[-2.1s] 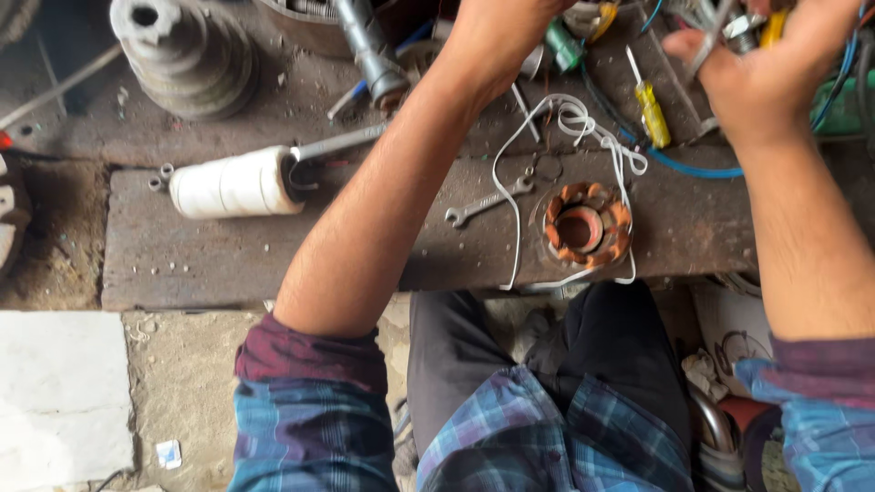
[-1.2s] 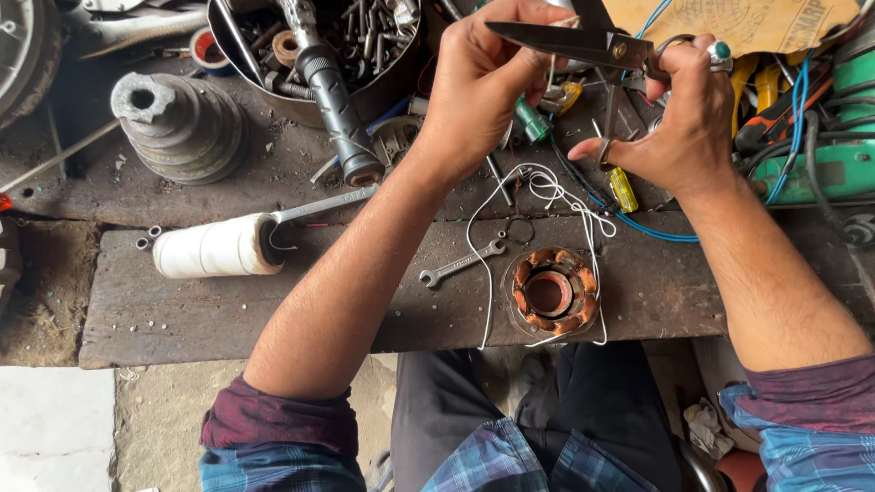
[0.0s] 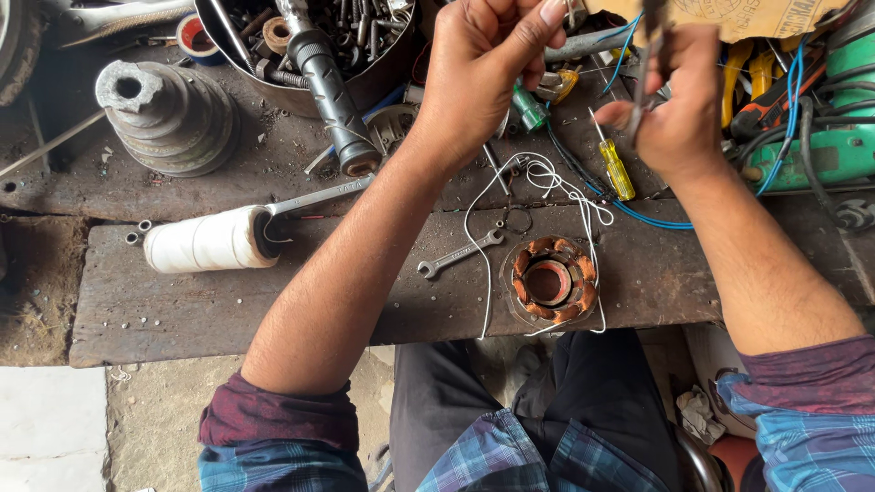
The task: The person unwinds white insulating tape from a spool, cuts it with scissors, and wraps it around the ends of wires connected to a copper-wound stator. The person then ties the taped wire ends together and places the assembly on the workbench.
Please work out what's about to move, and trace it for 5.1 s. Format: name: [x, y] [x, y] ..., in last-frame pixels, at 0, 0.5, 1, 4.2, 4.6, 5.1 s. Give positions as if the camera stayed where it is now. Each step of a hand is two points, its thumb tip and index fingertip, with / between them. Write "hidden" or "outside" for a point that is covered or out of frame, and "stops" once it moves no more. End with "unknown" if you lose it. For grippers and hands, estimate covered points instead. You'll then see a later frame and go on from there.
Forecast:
large metal scissors: [652, 34] [638, 31] [615, 32] [636, 146] stops
long white insulating cord: [550, 179] [550, 179] [550, 179] [554, 186] [548, 169] [569, 173]
left hand: [547, 9]/[556, 28] [541, 9]/[538, 36] [545, 7]/[543, 34] [560, 171]/[547, 172] [476, 393]/[474, 389] [490, 263]/[474, 256]
right hand: [591, 118]/[662, 52] [582, 143]/[671, 50] [582, 137]/[660, 63] [554, 325]/[554, 318] [582, 358]/[572, 356] [702, 184]/[696, 191]

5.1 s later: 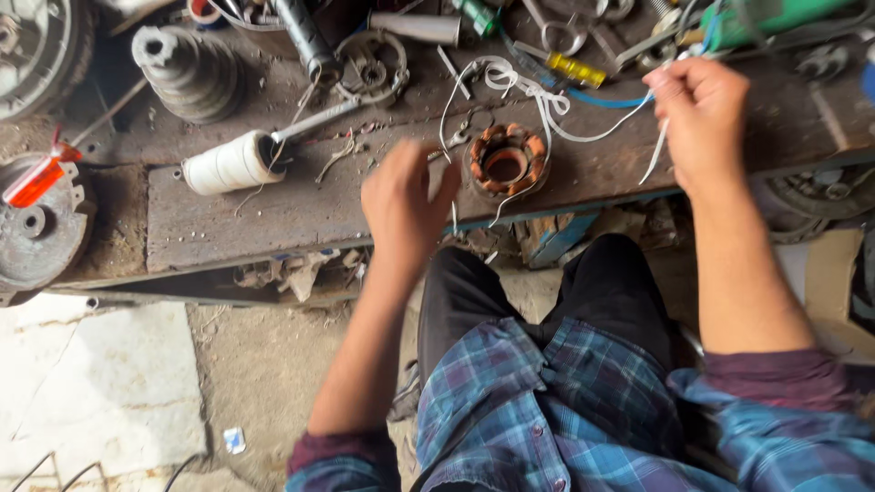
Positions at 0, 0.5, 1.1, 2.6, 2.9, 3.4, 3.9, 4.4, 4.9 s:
long white insulating cord: [533, 92] [532, 82] [523, 97] [528, 129] [518, 131] [527, 116] [523, 125] [541, 108] [552, 93]
left hand: [453, 173]/[435, 166] [458, 77]/[444, 77] [472, 44]/[458, 48] [469, 272]/[488, 247] [484, 276]/[507, 239] [505, 265]/[512, 253] [513, 269]/[510, 263] [528, 251]/[523, 241] [545, 133]/[541, 115]
right hand: [659, 72]/[656, 82] [644, 74]/[642, 73] [673, 80]/[702, 56] [553, 279]/[554, 266] [534, 284]/[528, 275] [553, 257]/[545, 254] [522, 265]/[522, 254] [541, 238]/[539, 233] [555, 117]/[556, 108]

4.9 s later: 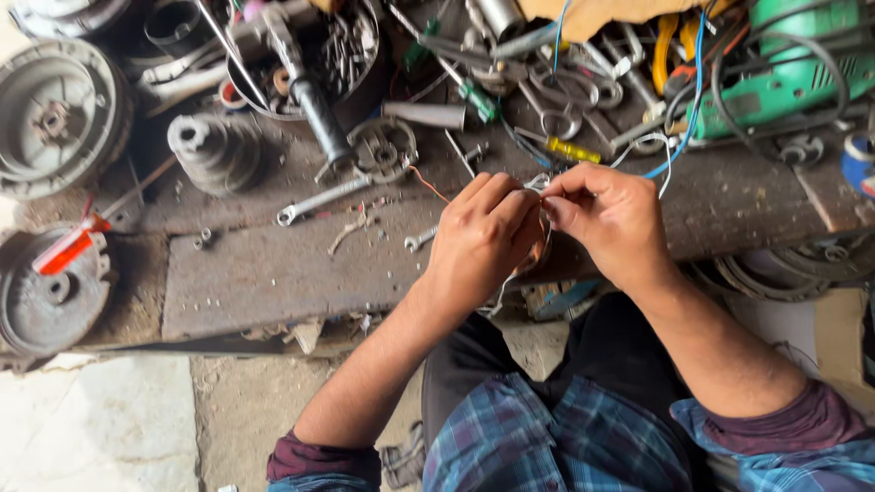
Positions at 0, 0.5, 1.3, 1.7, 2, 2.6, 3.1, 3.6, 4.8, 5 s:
thin copper wire: [431, 186] [432, 124] [429, 132] [430, 131] [427, 130] [427, 130] [441, 135] [429, 142] [513, 128] [517, 126]
left hand: [536, 220]/[531, 207] [521, 152]/[515, 138] [519, 146]/[516, 134] [517, 145]/[513, 134] [518, 145]/[512, 134] [517, 148]/[511, 133] [525, 151]/[516, 142] [525, 151]/[515, 144] [511, 133]/[504, 123] [514, 136]/[507, 126]
right hand: [546, 202]/[547, 194] [533, 143]/[532, 140] [528, 136]/[532, 137] [529, 140]/[530, 135] [528, 137]/[531, 134] [527, 136]/[536, 139] [529, 138]/[535, 138] [529, 141]/[533, 139] [534, 135]/[533, 133] [538, 131]/[533, 126]

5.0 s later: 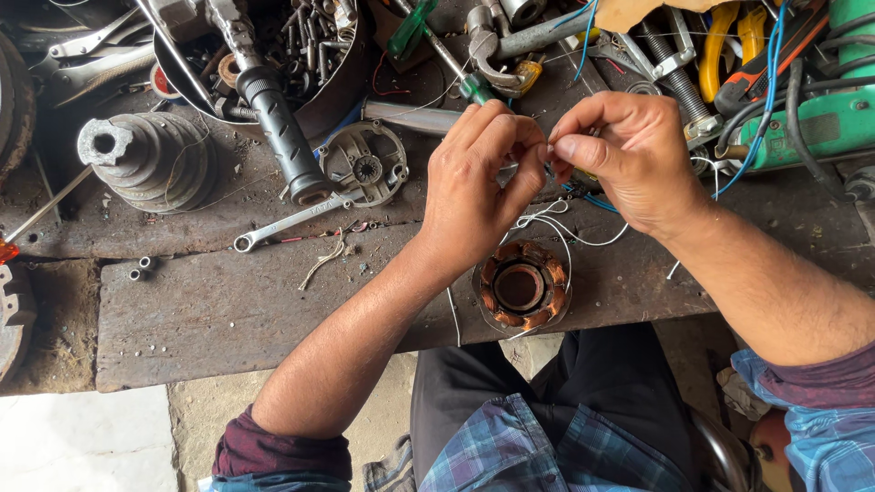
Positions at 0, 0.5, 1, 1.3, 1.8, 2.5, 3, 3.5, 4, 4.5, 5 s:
thin copper wire: [544, 145] [551, 157] [544, 144] [541, 137] [536, 144] [543, 143] [555, 143] [549, 136] [538, 132] [543, 120] [549, 114]
left hand: [538, 156]/[532, 145] [551, 172]/[540, 158] [536, 149]/[529, 134] [531, 134]/[525, 120] [530, 133]/[522, 124] [535, 140]/[529, 130] [550, 158]/[548, 145] [547, 148]/[540, 137] [543, 160]/[528, 144] [533, 146]/[530, 136] [531, 137]/[519, 131]
right hand: [566, 146]/[559, 136] [568, 162]/[559, 155] [554, 146]/[550, 136] [566, 128]/[550, 115] [576, 137]/[582, 115] [563, 144]/[567, 101] [562, 150]/[545, 121] [576, 129]/[564, 127] [580, 115]/[575, 116] [581, 116]/[578, 121] [568, 129]/[572, 133]

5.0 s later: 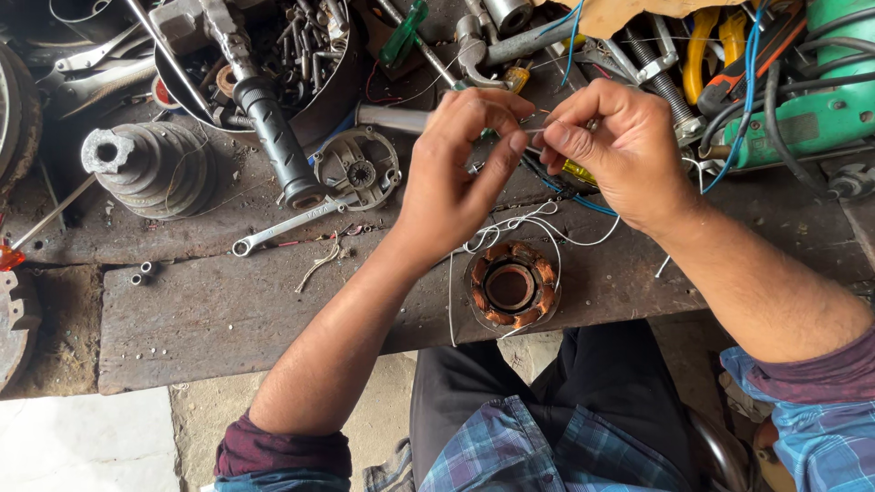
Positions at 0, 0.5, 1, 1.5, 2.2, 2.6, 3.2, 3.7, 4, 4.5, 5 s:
long white insulating cord: [536, 215] [532, 215] [534, 214] [533, 213] [533, 214] [530, 215] [527, 216] [528, 216] [533, 216] [550, 279] [534, 393]
thin copper wire: [533, 115] [524, 124] hidden hidden [514, 132] [475, 127] [499, 155] [500, 150] [525, 127] hidden hidden
left hand: [517, 137]/[505, 132] [521, 136]/[513, 144] [521, 136]/[512, 142] [526, 142]/[511, 139] [513, 140]/[505, 135] [503, 128]/[506, 115] [533, 146]/[536, 118] [533, 142]/[534, 122] [527, 139]/[527, 114] [523, 225]/[517, 201] [535, 379]/[527, 348]
right hand: [554, 129]/[558, 133] [569, 125]/[570, 132] [568, 123]/[564, 134] [587, 124]/[582, 134] [569, 123]/[568, 123] [579, 114]/[573, 120] [575, 114]/[581, 107] [557, 126]/[571, 106] [563, 125]/[558, 116] [577, 189]/[569, 188] [553, 353]/[558, 335]

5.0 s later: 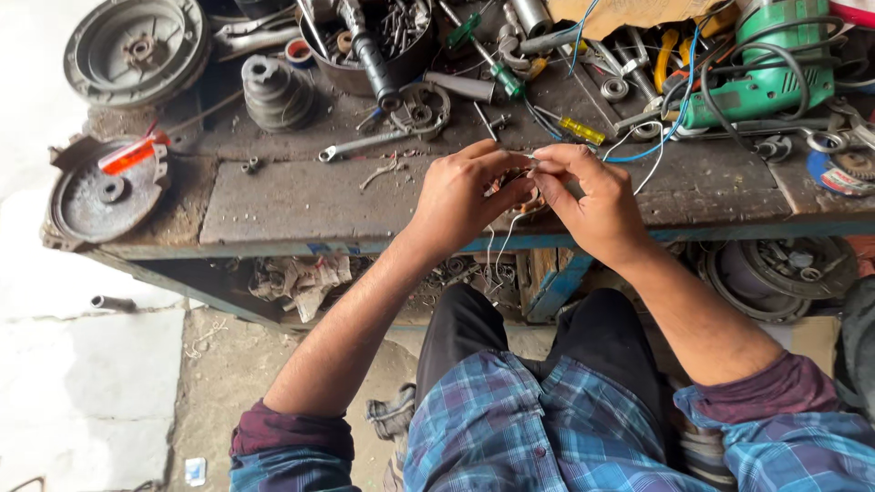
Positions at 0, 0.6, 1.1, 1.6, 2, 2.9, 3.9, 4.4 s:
long white insulating cord: [526, 205] [532, 128] [531, 128] [531, 125] [531, 125] [534, 125] stops
thin copper wire: hidden [486, 200] [490, 213] [502, 217] hidden hidden hidden hidden
left hand: [527, 183]/[523, 167] [523, 196]/[519, 188] [531, 208]/[525, 205] [538, 213]/[534, 211] [514, 209]/[513, 198] [519, 204]/[511, 195] [534, 213]/[533, 198] [529, 228]/[530, 199]
right hand: [540, 178]/[543, 154] [555, 188]/[543, 180] [543, 195]/[555, 160] [564, 187]/[575, 167] [559, 195]/[573, 181] [554, 201]/[558, 180] [543, 220]/[533, 212] [546, 205]/[541, 204]

